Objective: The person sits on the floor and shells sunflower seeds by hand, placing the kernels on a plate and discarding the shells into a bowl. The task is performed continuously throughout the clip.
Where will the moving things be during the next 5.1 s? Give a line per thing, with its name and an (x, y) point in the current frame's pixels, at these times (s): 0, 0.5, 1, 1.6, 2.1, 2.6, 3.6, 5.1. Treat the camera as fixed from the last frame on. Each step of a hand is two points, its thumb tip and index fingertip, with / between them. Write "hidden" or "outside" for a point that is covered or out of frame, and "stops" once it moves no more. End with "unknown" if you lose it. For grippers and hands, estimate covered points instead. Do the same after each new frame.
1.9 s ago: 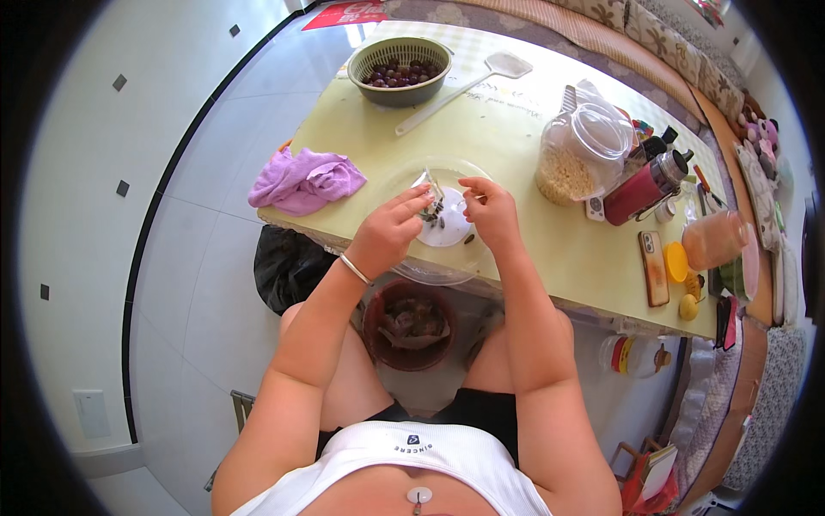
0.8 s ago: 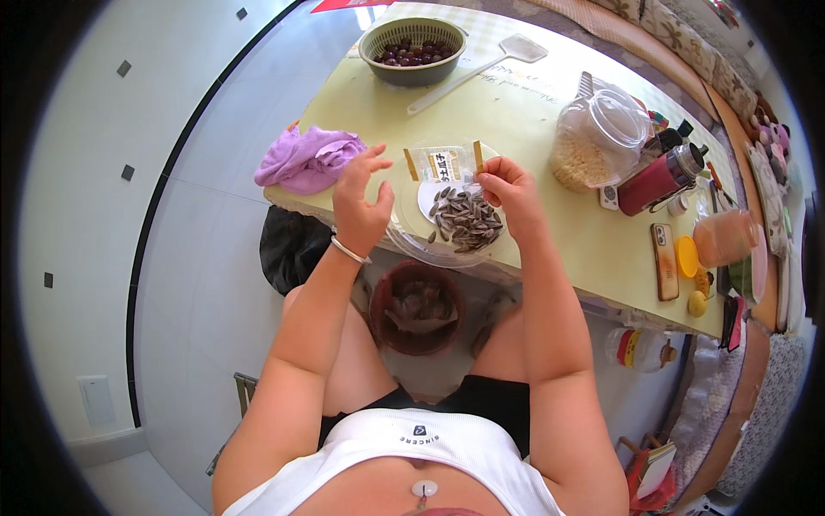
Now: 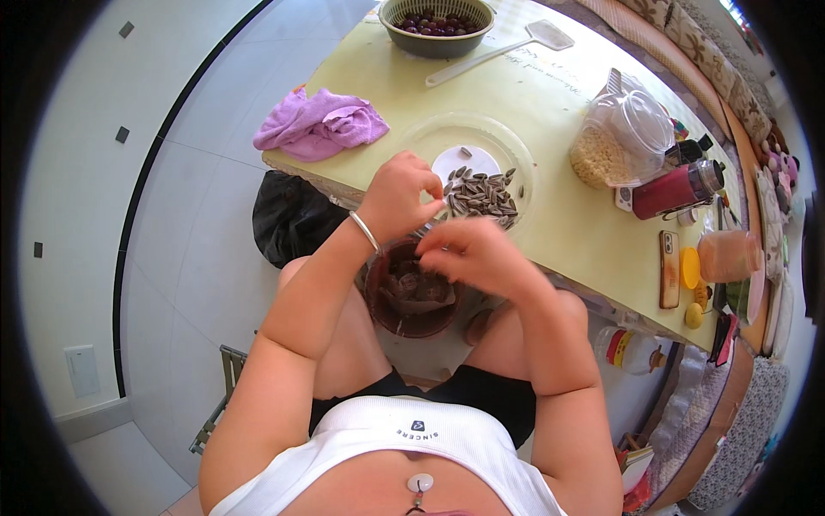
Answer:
sunflower seed: hidden hidden (462, 170) (460, 169) (462, 174) (458, 171) (418, 272) hidden
left hand: (437, 204)/(434, 196) (447, 191)/(444, 185) (453, 180)/(459, 169) (452, 180)/(458, 170) (456, 179)/(465, 169) (451, 176)/(451, 162) (422, 156)/(424, 148) (457, 177)/(460, 167)
right hand: (428, 263)/(426, 250) (480, 185)/(478, 184) (462, 173)/(459, 177) (458, 171)/(460, 178) (465, 174)/(465, 175) (464, 174)/(465, 175) (425, 270)/(419, 268) (470, 179)/(469, 180)

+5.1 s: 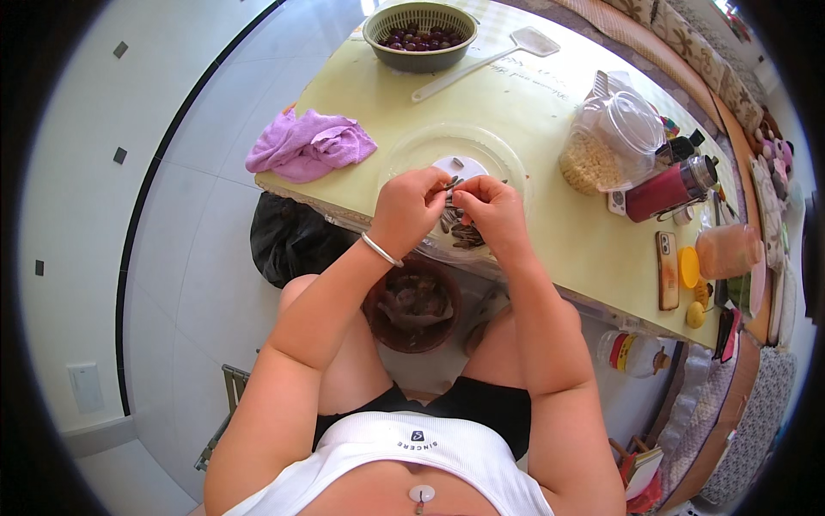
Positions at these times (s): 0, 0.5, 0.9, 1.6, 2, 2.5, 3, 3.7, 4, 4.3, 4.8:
left hand: (444, 192)/(447, 182) (448, 197)/(453, 187) (442, 197)/(449, 183) (439, 196)/(442, 184) (404, 274)/(415, 271) (394, 293)/(397, 294) (441, 228)/(438, 222) (402, 172)/(403, 174) (436, 196)/(440, 185) (434, 196)/(436, 180) (439, 205)/(442, 192)
right hand: (458, 194)/(457, 194) (455, 189)/(453, 192) (451, 193)/(451, 196) (447, 193)/(447, 195) (450, 220)/(450, 212) (442, 226)/(441, 221) (454, 226)/(461, 221) (454, 205)/(456, 202) (451, 194)/(447, 195) (444, 194)/(442, 194) (443, 196)/(444, 199)

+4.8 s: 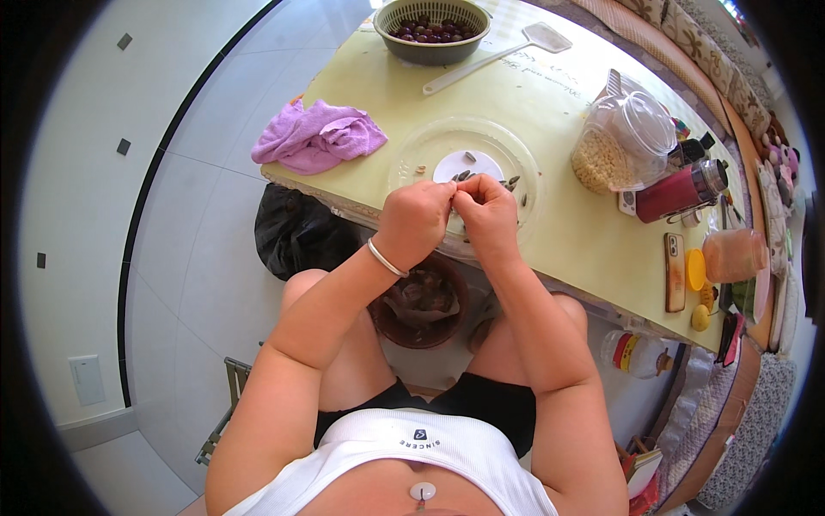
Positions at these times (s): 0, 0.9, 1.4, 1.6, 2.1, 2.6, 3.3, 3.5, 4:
left hand: (450, 200)/(454, 187) (438, 182)/(441, 174) (414, 165)/(417, 156) (414, 189)/(420, 180) (420, 246)/(425, 240) (449, 197)/(450, 194) (458, 190)/(466, 178) stops
right hand: (454, 191)/(455, 194) (469, 186)/(471, 185) (462, 194)/(461, 195) (451, 238)/(448, 240) (440, 281)/(434, 279) (445, 263)/(446, 266) (470, 184)/(467, 187) (471, 183)/(468, 184) (468, 188)/(468, 191)

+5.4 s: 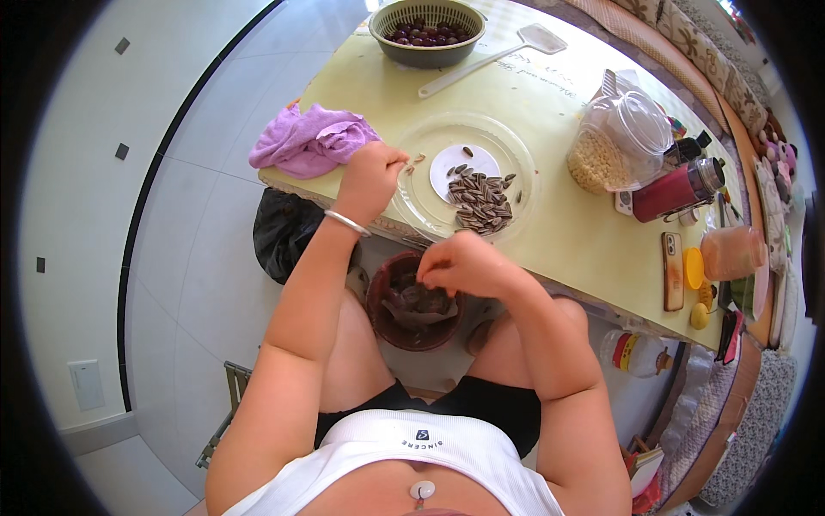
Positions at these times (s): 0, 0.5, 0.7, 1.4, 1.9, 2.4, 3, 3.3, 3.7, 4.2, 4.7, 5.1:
sunflower seed: hidden hidden hidden (471, 184) (468, 185) (464, 187) (464, 180) (444, 222) hidden hidden hidden hidden
left hand: (404, 167)/(405, 160) (408, 256)/(408, 254) (448, 208)/(451, 201) (461, 189)/(466, 179) (462, 198)/(468, 183) (461, 193)/(468, 181) (442, 172)/(443, 165) (413, 160)/(412, 153) (409, 206)/(411, 203) (432, 218)/(434, 208) (458, 211)/(462, 201) (454, 192)/(458, 186)
right hand: (431, 277)/(425, 276) (447, 276)/(443, 272) (480, 199)/(483, 200) (477, 186)/(476, 187) (467, 185)/(467, 189) (469, 187)/(467, 187) (469, 179)/(469, 180) (448, 217)/(447, 216) (426, 298)/(420, 297) (460, 240)/(458, 234) (481, 208)/(482, 202) (468, 194)/(467, 193)

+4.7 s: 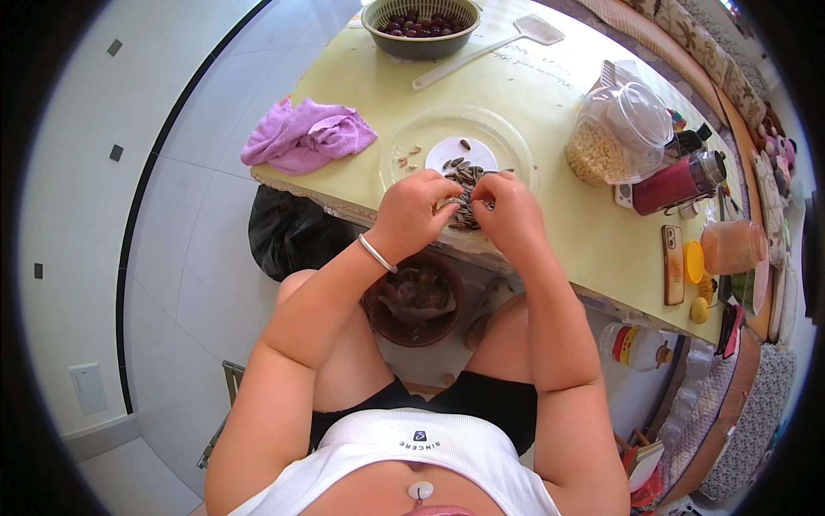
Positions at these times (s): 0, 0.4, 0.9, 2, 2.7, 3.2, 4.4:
left hand: (455, 206)/(458, 195) (450, 186)/(455, 180) (449, 192)/(454, 178) (445, 189)/(446, 175) (394, 159)/(398, 152) (419, 204)/(418, 203) (446, 188)/(449, 180)
right hand: (479, 201)/(479, 195) (465, 187)/(464, 187) (456, 185)/(455, 183) (455, 186)/(457, 186) (428, 272)/(419, 269) (481, 179)/(479, 173) (455, 180)/(450, 181)

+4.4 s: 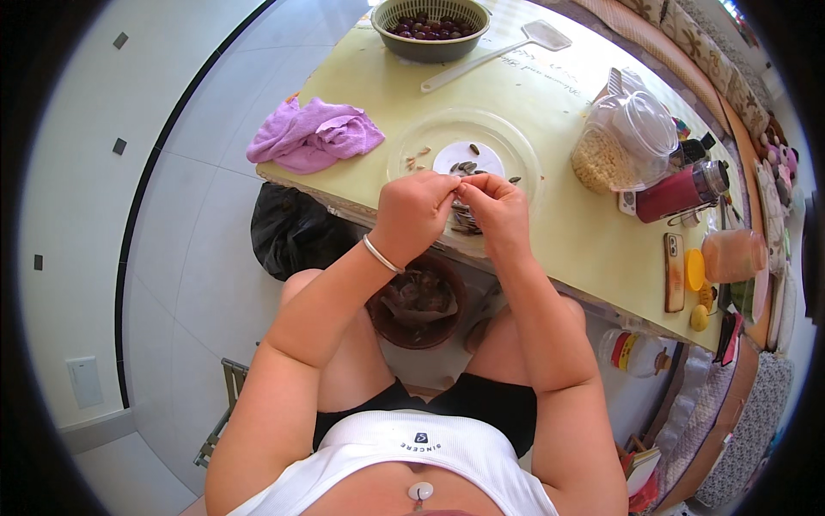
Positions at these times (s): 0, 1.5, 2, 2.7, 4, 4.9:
left hand: (453, 191)/(457, 183) (409, 156)/(411, 149) (414, 178)/(421, 179) (444, 213)/(438, 214) (456, 192)/(463, 173) (453, 187)/(453, 175)
right hand: (462, 184)/(457, 184) (450, 217)/(445, 214) (446, 234)/(443, 238) (470, 172)/(469, 165) (465, 180)/(463, 182) (464, 181)/(467, 185)

